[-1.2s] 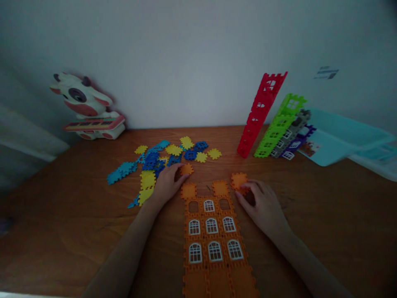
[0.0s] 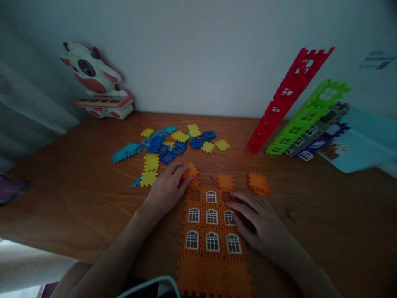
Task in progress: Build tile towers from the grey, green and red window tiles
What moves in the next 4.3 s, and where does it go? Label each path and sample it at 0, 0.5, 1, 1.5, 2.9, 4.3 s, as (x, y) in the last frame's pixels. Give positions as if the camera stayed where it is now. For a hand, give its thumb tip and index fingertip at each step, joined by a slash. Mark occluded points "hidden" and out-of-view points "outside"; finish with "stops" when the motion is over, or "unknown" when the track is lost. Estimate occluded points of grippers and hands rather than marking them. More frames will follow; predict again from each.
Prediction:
orange square tile: (194, 182) (194, 182) (207, 191) (206, 192) (210, 190) (211, 192)
orange tile panel with white windows: (212, 223) (226, 243) stops
left hand: (191, 177)/(189, 169) (200, 184)/(196, 176) (210, 198)/(212, 184) (206, 193)/(211, 189) (206, 190)/(211, 188) (209, 204)/(215, 201)
right hand: (237, 213)/(229, 205) (239, 216)/(251, 221) (218, 225)/(214, 207) (216, 224)/(213, 207) (210, 207)/(212, 199) (229, 196)/(226, 192)

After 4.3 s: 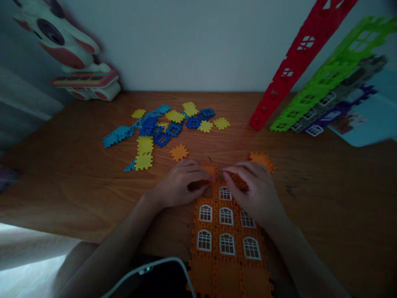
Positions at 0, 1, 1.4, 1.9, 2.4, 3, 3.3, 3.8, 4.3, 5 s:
orange square tile: (179, 152) (179, 152) (183, 152) (179, 153) (179, 153) (182, 153) (186, 155) (189, 158) (192, 158) (190, 155)
orange square tile: (260, 160) (275, 162) (237, 168) (223, 172) (225, 170) (226, 174) stops
orange square tile: (267, 167) (267, 167) (267, 167) (267, 167) (267, 167) (271, 175) (272, 172) (271, 166) (240, 156) (243, 158)
left hand: (207, 184)/(213, 181) (199, 166)/(202, 160) (190, 160)/(187, 151) (209, 184)/(213, 171) (212, 191)/(222, 181) (187, 160)/(185, 147) (188, 160)/(187, 151) (193, 163)/(190, 152) (195, 164)/(194, 157) (207, 188)/(212, 174)
right hand: (228, 175)/(225, 171) (276, 167)/(273, 161) (248, 175)/(239, 167) (227, 185)/(222, 175) (226, 186)/(223, 178) (255, 177)/(254, 162) (262, 175)/(261, 163) (261, 169)/(259, 155) (236, 160)/(232, 154) (248, 154)/(240, 150)

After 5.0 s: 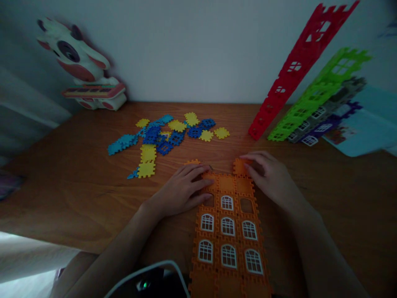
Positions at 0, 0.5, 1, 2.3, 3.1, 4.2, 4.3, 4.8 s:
orange square tile: (192, 163) (192, 163) (192, 163) (192, 163) (196, 167) (216, 169) (217, 168) (214, 167)
left hand: (208, 196)/(213, 183) (208, 196)/(212, 182) (208, 194)/(213, 182) (207, 194)/(214, 181) (195, 174)/(196, 164) (208, 184)/(216, 173) stops
right hand: (247, 164)/(240, 159) (247, 165)/(241, 164) (243, 170)/(238, 169) (242, 177)/(236, 178) (261, 175)/(252, 171) (244, 182)/(238, 179) stops

